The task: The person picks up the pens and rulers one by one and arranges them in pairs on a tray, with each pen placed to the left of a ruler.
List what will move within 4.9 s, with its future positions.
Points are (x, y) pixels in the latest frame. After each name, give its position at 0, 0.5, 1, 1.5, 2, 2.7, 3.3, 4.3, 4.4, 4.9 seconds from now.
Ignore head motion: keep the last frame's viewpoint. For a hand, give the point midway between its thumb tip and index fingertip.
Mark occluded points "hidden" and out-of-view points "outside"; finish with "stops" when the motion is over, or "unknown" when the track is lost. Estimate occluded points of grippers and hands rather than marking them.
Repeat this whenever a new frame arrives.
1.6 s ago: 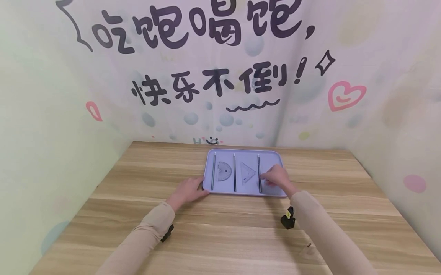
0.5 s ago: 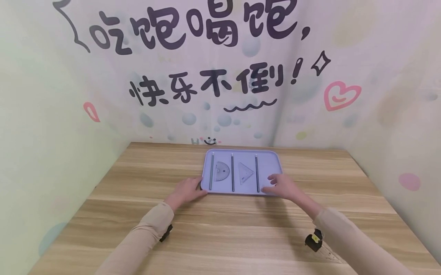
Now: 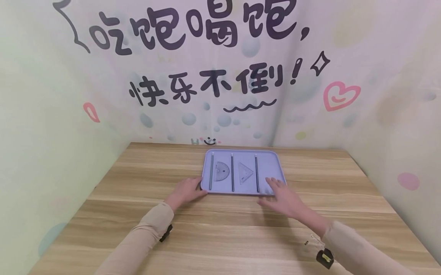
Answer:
right hand: (262, 188) (266, 201) (275, 211) (283, 219) (293, 227) (304, 239) (306, 243) (309, 242) (309, 242) (312, 240)

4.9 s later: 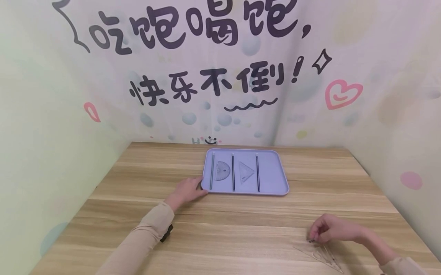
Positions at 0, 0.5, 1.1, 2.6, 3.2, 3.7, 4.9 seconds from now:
clear long triangle ruler: (319, 252) (317, 243) (309, 225) (281, 190) (281, 184) (278, 181) (273, 176)
right hand: (314, 240) (311, 231) (303, 214) (289, 180) (287, 175) (285, 172) (281, 167)

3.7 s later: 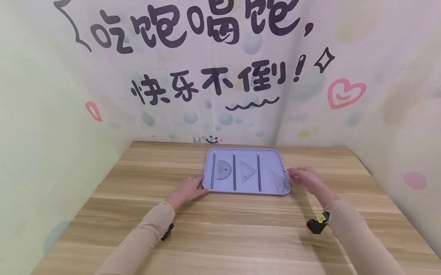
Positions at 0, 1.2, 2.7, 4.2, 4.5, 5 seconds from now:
clear long triangle ruler: (279, 181) (274, 176) (270, 173) stops
right hand: (286, 171) (282, 167) (277, 167) (277, 169) (279, 169) (281, 167)

